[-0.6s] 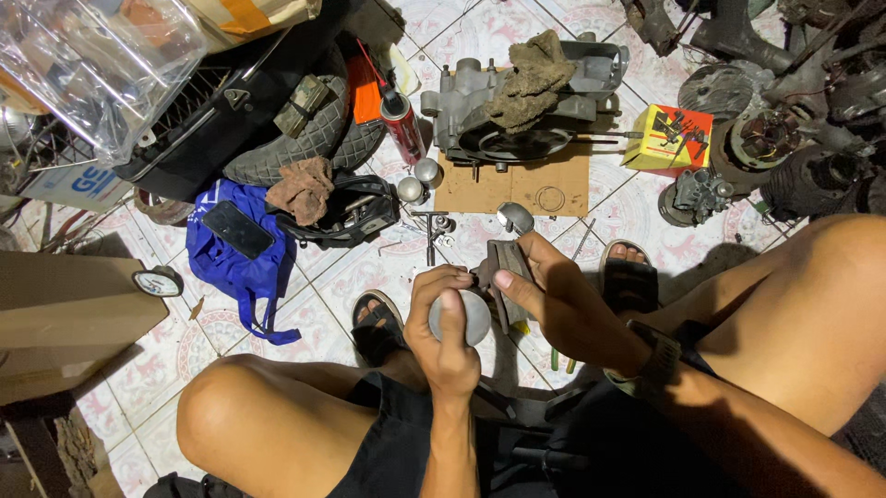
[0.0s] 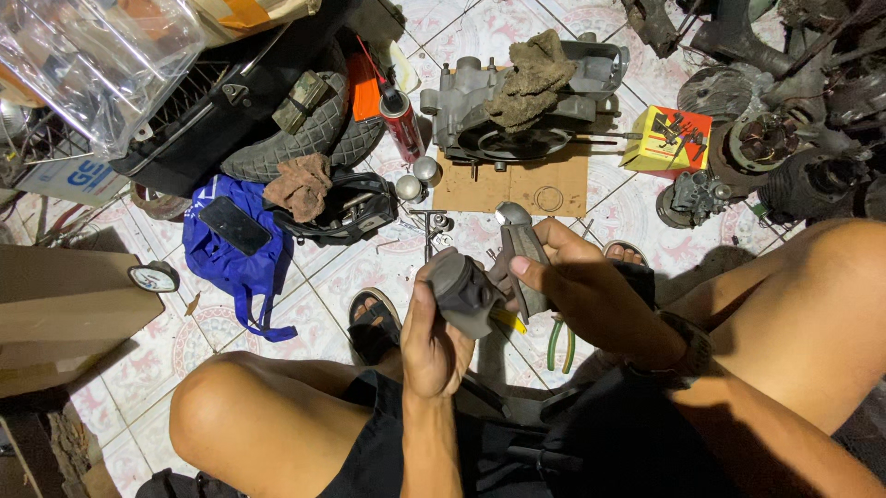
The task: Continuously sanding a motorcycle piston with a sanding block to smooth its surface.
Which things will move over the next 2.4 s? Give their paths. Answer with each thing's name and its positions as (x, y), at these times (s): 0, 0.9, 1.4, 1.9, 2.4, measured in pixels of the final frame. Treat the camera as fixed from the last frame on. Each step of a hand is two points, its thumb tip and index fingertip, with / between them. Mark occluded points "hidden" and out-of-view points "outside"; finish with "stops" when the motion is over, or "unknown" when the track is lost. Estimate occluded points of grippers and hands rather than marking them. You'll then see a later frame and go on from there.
dark gray sanding block: (525, 266) (517, 271) (510, 278) stops
left hand: (423, 290)/(449, 253) (423, 292)/(444, 240) (411, 289)/(431, 241) (420, 296)/(443, 250) (435, 305)/(443, 253)
right hand: (504, 263)/(503, 266) (501, 270)/(502, 268) (513, 281)/(509, 273) (504, 280)/(500, 268) (503, 284)/(506, 270)

